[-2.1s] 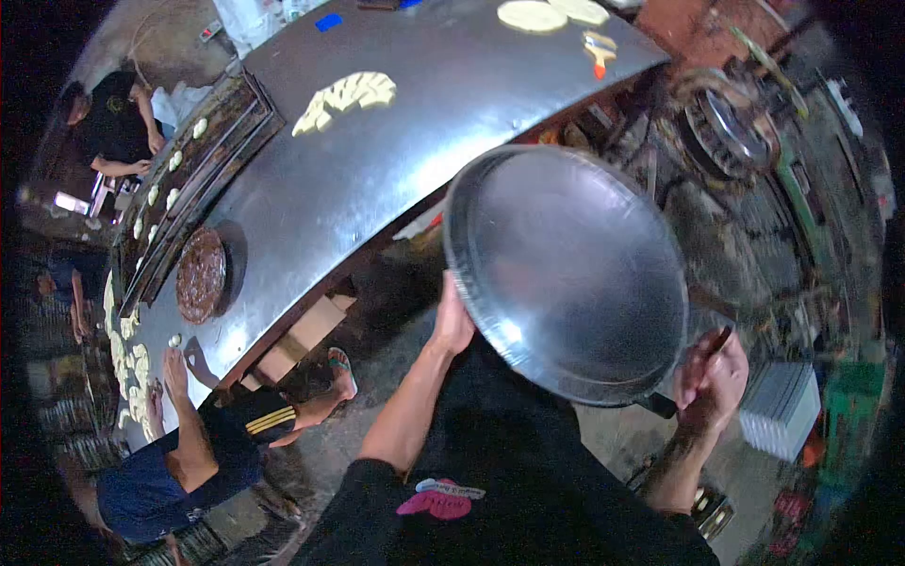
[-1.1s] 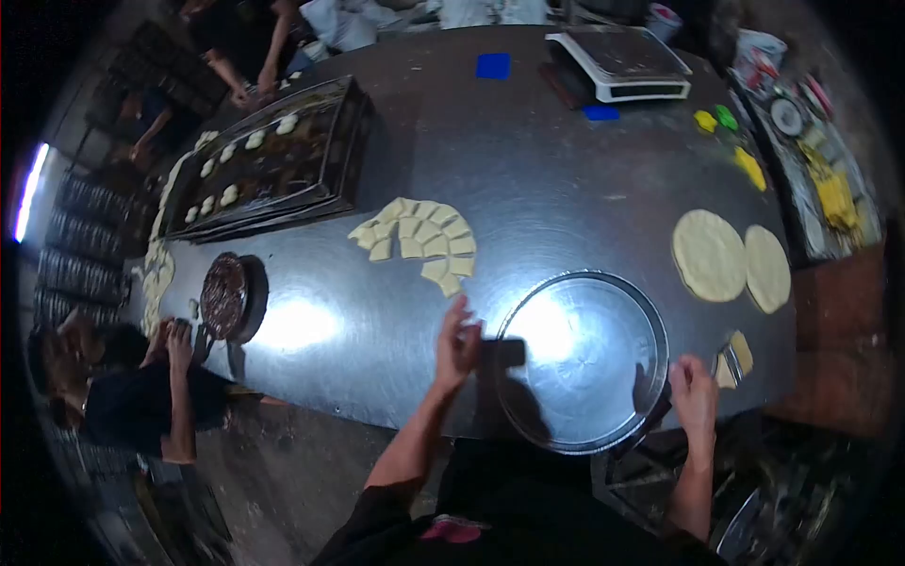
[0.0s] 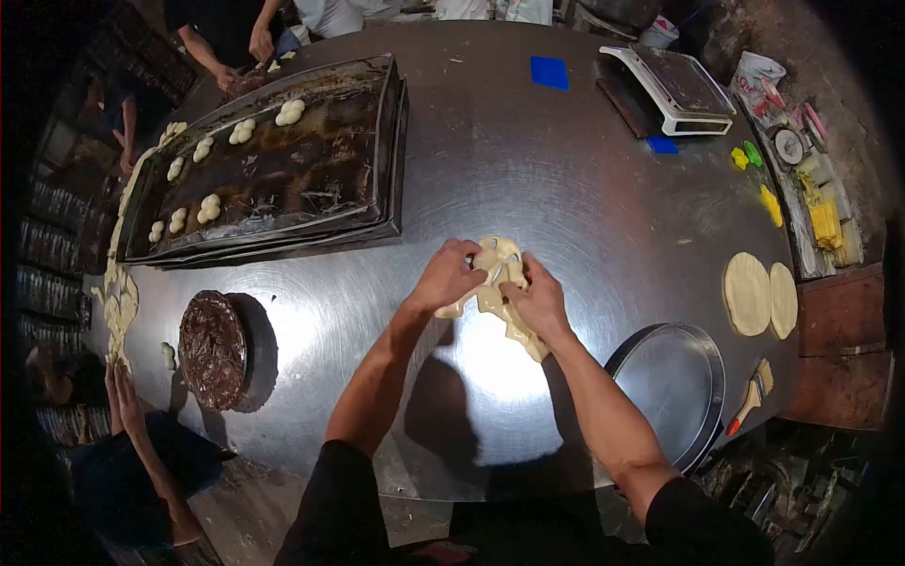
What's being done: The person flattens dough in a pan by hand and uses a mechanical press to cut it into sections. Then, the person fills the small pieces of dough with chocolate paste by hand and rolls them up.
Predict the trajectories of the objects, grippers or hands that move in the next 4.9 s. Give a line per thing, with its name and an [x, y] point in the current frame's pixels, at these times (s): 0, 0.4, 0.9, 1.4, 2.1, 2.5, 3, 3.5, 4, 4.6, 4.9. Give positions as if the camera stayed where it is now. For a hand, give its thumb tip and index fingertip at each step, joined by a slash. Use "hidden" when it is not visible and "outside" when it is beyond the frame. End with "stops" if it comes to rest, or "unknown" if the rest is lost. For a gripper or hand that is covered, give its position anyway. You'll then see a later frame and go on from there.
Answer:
round metal pan with handle: [662, 399] [662, 399] [662, 399] [662, 399] [662, 399] [662, 399] [662, 399] [657, 417] [666, 434] [674, 429] [675, 427]
bunch of cut dough pieces: [495, 287] [437, 366] [380, 379] [409, 386] stops
large flat dough round: [747, 294] [747, 294] [747, 294] [751, 294] [731, 295] [764, 309] [666, 403] [636, 405] [648, 421] [656, 418] [656, 419]
left hand: [475, 274]/[477, 249] [383, 366]/[390, 343] [294, 375]/[289, 356] [689, 321]/[685, 305] [760, 280]/[750, 272] [795, 319]/[792, 307] [719, 403]/[714, 381] [640, 449]/[642, 416] [672, 431]/[691, 401] [682, 422]/[689, 389] [677, 424]/[687, 392]
right hand: [507, 283]/[533, 252] [453, 377]/[444, 336] [439, 372]/[437, 338] [763, 311]/[767, 296] [776, 285]/[770, 281] [811, 331]/[812, 322] [734, 402]/[734, 387] [685, 407]/[694, 377] [693, 418]/[711, 398] [719, 404]/[718, 387] [721, 404]/[712, 386]

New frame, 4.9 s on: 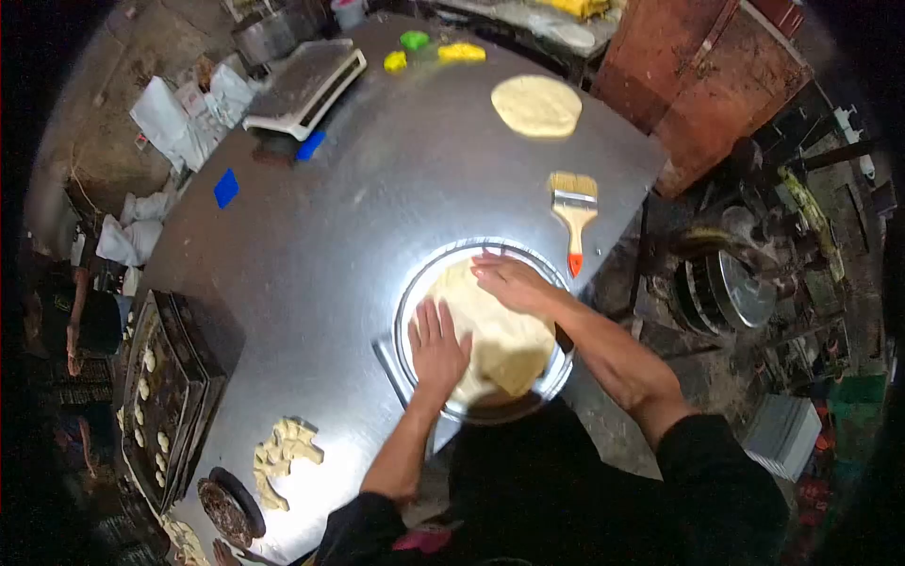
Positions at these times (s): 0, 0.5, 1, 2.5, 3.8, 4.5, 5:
round metal pan with handle: [484, 330] [489, 329] [474, 358] [471, 370] [487, 331] [473, 360] [480, 361]
large flat dough round: [484, 330] [476, 334] [456, 368] [462, 376] [477, 339] [459, 368] [473, 365]
left hand: [468, 332]/[444, 302] [402, 316]/[397, 302] [387, 346]/[383, 327] [432, 361]/[412, 334] [410, 284]/[401, 263] [393, 332]/[391, 310] [457, 328]/[453, 300]
right hand: [481, 282]/[475, 269] [435, 304]/[441, 266] [435, 350]/[426, 311] [448, 342]/[444, 302] [433, 317]/[434, 277] [435, 343]/[427, 304] [482, 332]/[480, 292]

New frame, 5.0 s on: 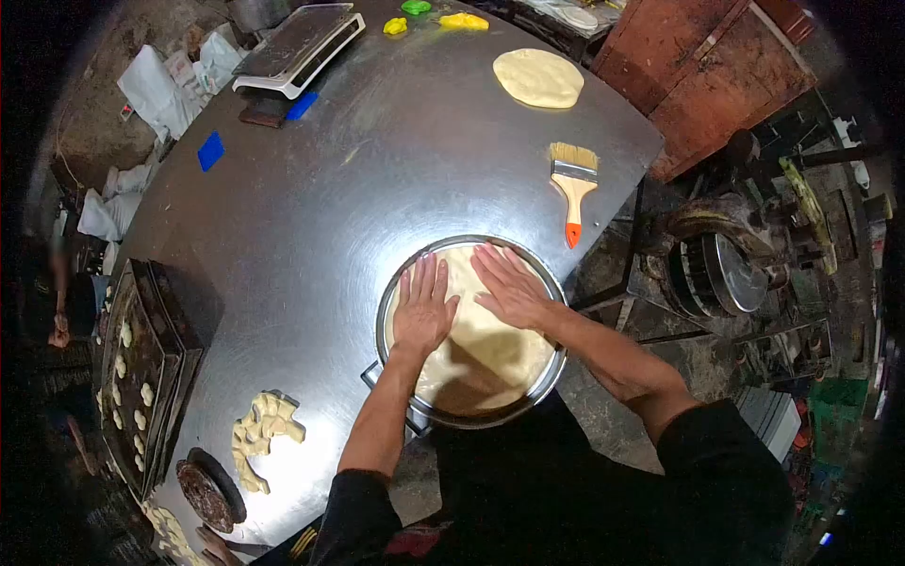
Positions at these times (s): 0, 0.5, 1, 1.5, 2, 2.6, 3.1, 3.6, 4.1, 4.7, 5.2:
round metal pan with handle: [472, 331] [474, 316] [454, 341] [460, 342] [454, 332] [442, 337] [435, 335] [427, 331] [444, 338] [614, 373] [663, 368]
large flat dough round: [471, 331] [473, 308] [455, 339] [458, 341] [455, 327] [443, 337] [436, 334] [426, 331] [441, 335] [607, 368] [654, 365]
left hand: [451, 294]/[448, 264] [380, 318]/[377, 306] [370, 321]/[367, 296] [376, 364]/[359, 347] [365, 333]/[359, 314] [417, 314]/[394, 283] [417, 303]/[393, 271] [454, 323]/[433, 287] [473, 404]/[470, 382] [560, 411]/[560, 394] [620, 393]/[617, 379]
right hand: [477, 299]/[476, 256] [396, 331]/[393, 290] [430, 332]/[416, 291] [454, 311]/[438, 271] [384, 353]/[374, 311] [437, 305]/[432, 266] [450, 299]/[444, 268] [474, 259]/[468, 223] [482, 249]/[485, 245] [629, 420]/[625, 416] [662, 414]/[659, 417]

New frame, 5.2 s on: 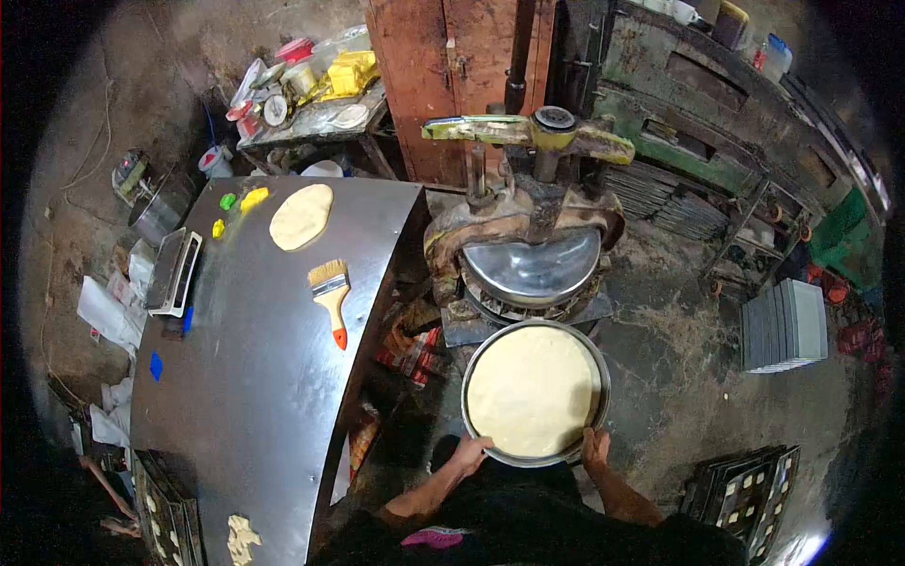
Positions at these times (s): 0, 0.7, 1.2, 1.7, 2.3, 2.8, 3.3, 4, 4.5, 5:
round metal pan with handle: [536, 393] [521, 304] [527, 291] [527, 291] [527, 291] [527, 291] [527, 291] [527, 291] [527, 291] [510, 342]
large flat dough round: [533, 392] [511, 320] hidden hidden hidden hidden hidden hidden hidden hidden
long metal press lever: [522, 50] [522, 50] outside [653, 187] [615, 342] [598, 339] [594, 342] [610, 354] hidden hidden
left hand: [491, 440]/[491, 426] [511, 348]/[514, 349] [455, 133]/[448, 108] [716, 369]/[749, 348] [603, 454]/[611, 448] [512, 134]/[508, 109] [594, 442]/[594, 439] [610, 452]/[614, 449] outside unknown
right hand: [580, 432]/[584, 434] [576, 311]/[578, 305] outside [736, 495]/[772, 450] [595, 514]/[620, 496] [597, 498]/[617, 489] [572, 477]/[592, 470] [596, 503]/[610, 491] [744, 315]/[689, 319] unknown

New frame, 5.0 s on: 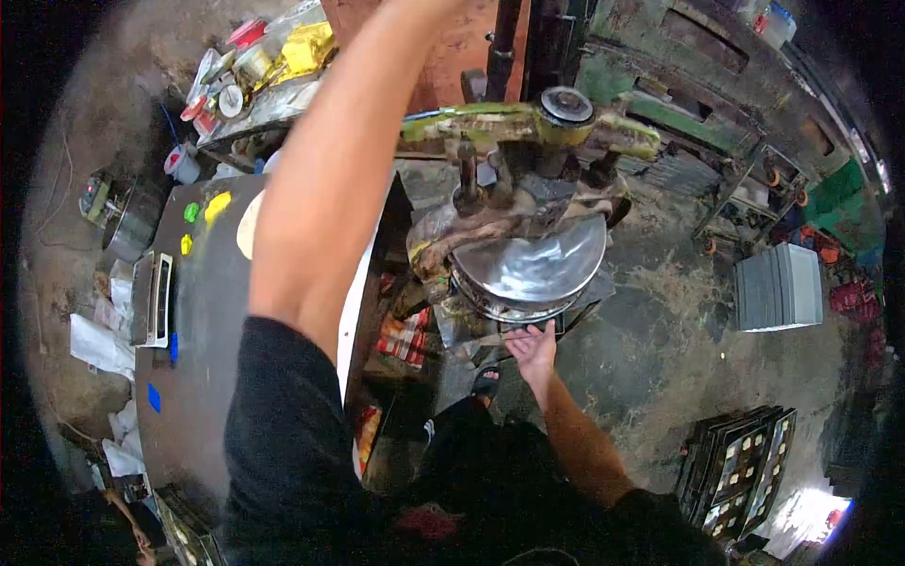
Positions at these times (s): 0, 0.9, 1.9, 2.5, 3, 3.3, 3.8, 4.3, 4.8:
round metal pan with handle: [510, 338] [487, 414] [214, 493] [211, 513] [216, 498] [217, 490] stops
small dough piece: hidden hidden hidden [284, 555] outside outside outside outside outside

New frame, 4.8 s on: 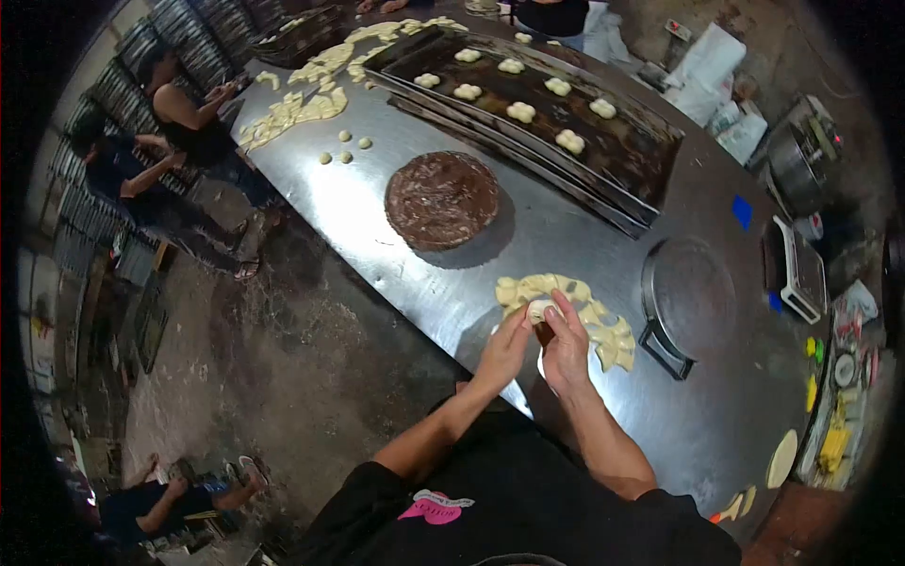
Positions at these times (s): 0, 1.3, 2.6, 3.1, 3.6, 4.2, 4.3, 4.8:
small dough piece: [540, 311] [470, 239] [558, 341] [522, 289] [577, 354] [583, 351] [577, 338] [599, 361]
left hand: [528, 326]/[530, 305] [448, 291]/[457, 285] [542, 334]/[551, 319] [512, 288]/[527, 281] [571, 342]/[586, 334] [578, 347]/[590, 333] [574, 338]/[588, 327] [598, 364]/[605, 358]
right hand: [549, 309]/[553, 289] [475, 238]/[463, 226] [569, 347]/[574, 334] [532, 292]/[536, 284] [588, 350]/[592, 343] [597, 355]/[603, 351] [590, 347]/[595, 341] [614, 369]/[619, 368]

